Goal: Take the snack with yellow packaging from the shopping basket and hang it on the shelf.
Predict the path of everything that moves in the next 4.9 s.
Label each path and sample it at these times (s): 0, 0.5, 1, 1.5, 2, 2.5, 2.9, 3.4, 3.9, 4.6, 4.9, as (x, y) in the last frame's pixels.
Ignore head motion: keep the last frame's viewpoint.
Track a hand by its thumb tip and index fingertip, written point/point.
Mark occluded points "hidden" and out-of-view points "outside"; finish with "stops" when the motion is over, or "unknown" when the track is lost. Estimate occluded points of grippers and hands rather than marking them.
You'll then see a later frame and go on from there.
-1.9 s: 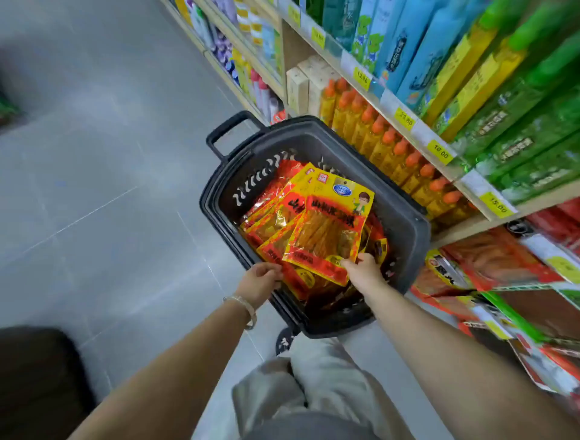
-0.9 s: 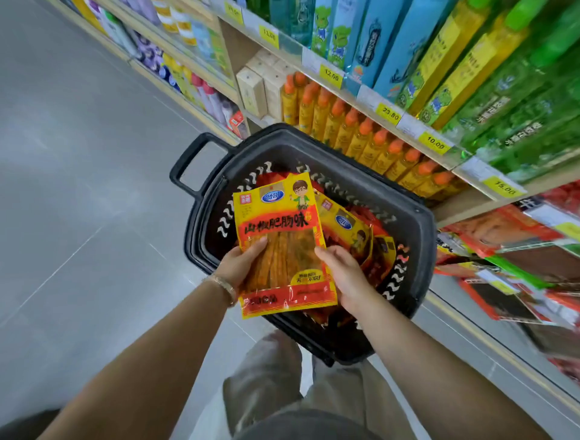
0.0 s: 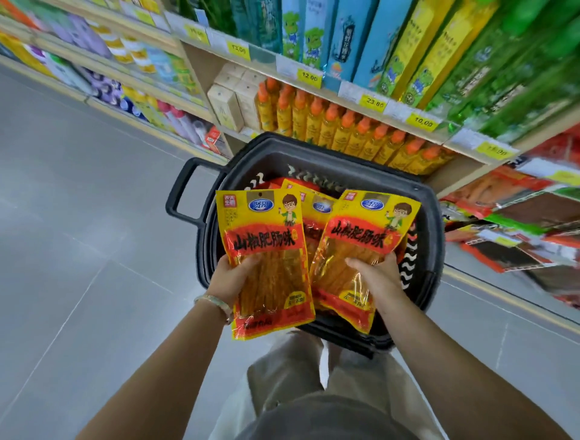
yellow snack packet: (266, 261) (458, 269) outside outside hidden hidden hidden hidden hidden hidden hidden
yellow snack packet: (358, 254) (559, 339) outside outside hidden hidden hidden hidden hidden hidden hidden
left hand: (266, 254)/(260, 251) (442, 258)/(390, 238) outside outside unknown
right hand: (343, 257)/(372, 246) (541, 354)/(566, 344) outside outside unknown

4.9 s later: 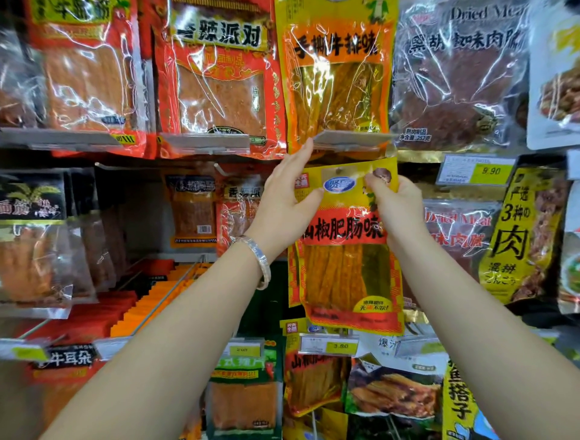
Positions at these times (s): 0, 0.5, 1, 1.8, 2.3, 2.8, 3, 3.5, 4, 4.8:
yellow snack packet: (348, 247) (336, 228) (324, 223) (315, 247) stops
left hand: (318, 185)/(307, 134) (309, 255)/(306, 226) (306, 259)/(296, 218) (269, 382)/(274, 376) outside unknown
right hand: (364, 175)/(364, 183) (357, 232)/(383, 197) (337, 244)/(339, 218) (315, 388)/(315, 382) outside unknown

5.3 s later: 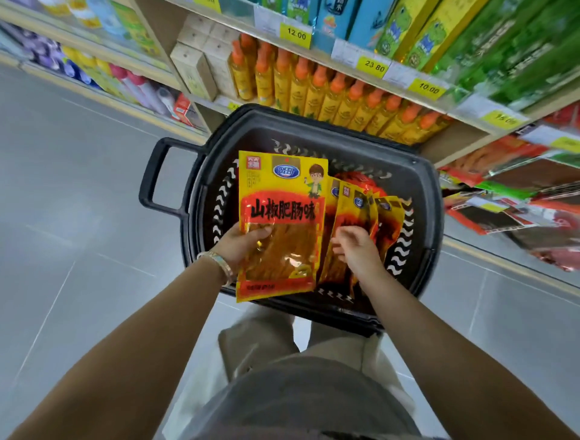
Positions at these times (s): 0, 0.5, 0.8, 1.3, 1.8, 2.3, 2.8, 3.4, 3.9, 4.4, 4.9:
yellow snack packet: (279, 225) (259, 236) (248, 227) (236, 217) (235, 219) (394, 214) outside outside hidden hidden hidden
yellow snack packet: (349, 231) (352, 231) (350, 228) (308, 220) (304, 227) outside outside outside hidden hidden hidden
left hand: (271, 231)/(269, 228) (254, 231)/(253, 228) (242, 224)/(241, 225) (232, 216)/(231, 220) (227, 207)/(229, 212) (372, 202)/(365, 194) outside/(566, 317) outside unknown
right hand: (337, 230)/(336, 229) (350, 255)/(367, 253) (334, 247)/(336, 248) (326, 234)/(351, 224) (306, 235)/(318, 225) (493, 292)/(488, 283) outside outside unknown

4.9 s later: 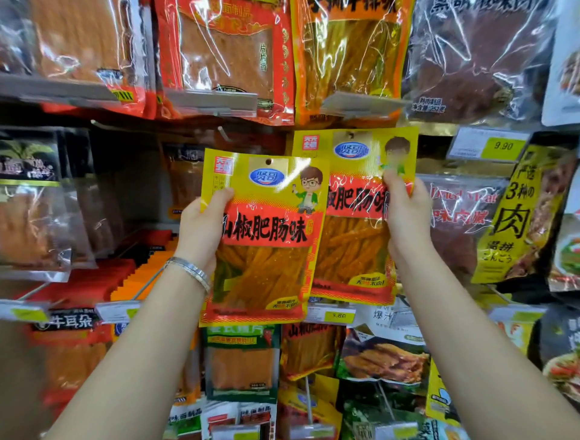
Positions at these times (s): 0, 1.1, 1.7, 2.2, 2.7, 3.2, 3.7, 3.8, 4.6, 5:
yellow snack packet: (263, 238) (278, 219) (347, 205) (350, 212) (328, 196) (319, 190) (268, 242) (268, 242) hidden hidden
left hand: (233, 188)/(233, 194) (252, 170)/(253, 179) (319, 152)/(306, 96) (331, 167)/(315, 113) (310, 236)/(310, 201) (306, 227)/(300, 196) (264, 331)/(272, 325) (239, 395)/(250, 405) unknown
right hand: (385, 169)/(379, 172) (359, 161)/(344, 170) (386, 145)/(380, 160) (377, 148)/(375, 160) (346, 235)/(353, 202) (342, 210)/(343, 186) (317, 340)/(315, 325) (305, 417)/(302, 403) outside outside

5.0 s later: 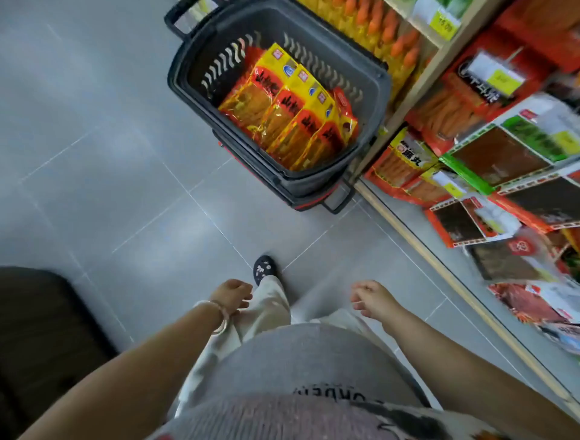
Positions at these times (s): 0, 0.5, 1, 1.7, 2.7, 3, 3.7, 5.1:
yellow snack packet: (258, 91) (258, 91) (258, 91) (261, 88) (264, 112) (257, 105) (277, 72) (538, 292)
yellow snack packet: (304, 129) (304, 129) (304, 129) (304, 129) (298, 122) (289, 114) (296, 86) outside
left hand: (250, 289)/(252, 293) (222, 176)/(228, 177) (246, 115)/(252, 114) (261, 86)/(264, 80) (258, 80)/(248, 85) (244, 72)/(248, 69) (266, 14)/(266, 27) outside
right hand: (358, 290)/(353, 288) (303, 153)/(300, 150) (313, 133)/(313, 145) (263, 46)/(261, 57) (297, 117)/(311, 145) (293, 107)/(317, 122) (308, 97)/(317, 94) outside

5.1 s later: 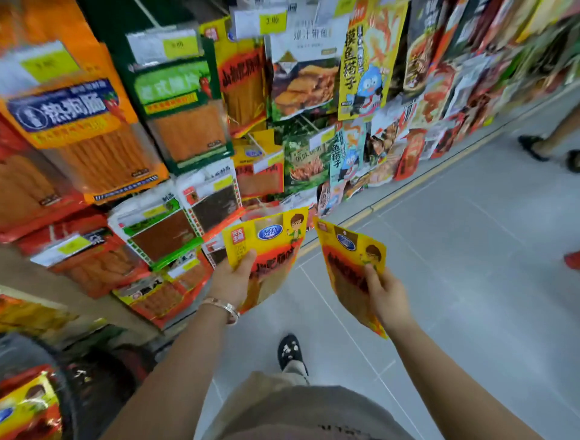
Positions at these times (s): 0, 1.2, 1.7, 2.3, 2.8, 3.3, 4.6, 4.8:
yellow snack packet: (266, 256) outside outside outside outside outside outside outside
yellow snack packet: (353, 272) outside outside outside outside hidden hidden hidden
left hand: (252, 248)/(256, 255) outside outside outside outside outside outside outside
right hand: (365, 265)/(353, 273) outside outside outside outside outside outside outside

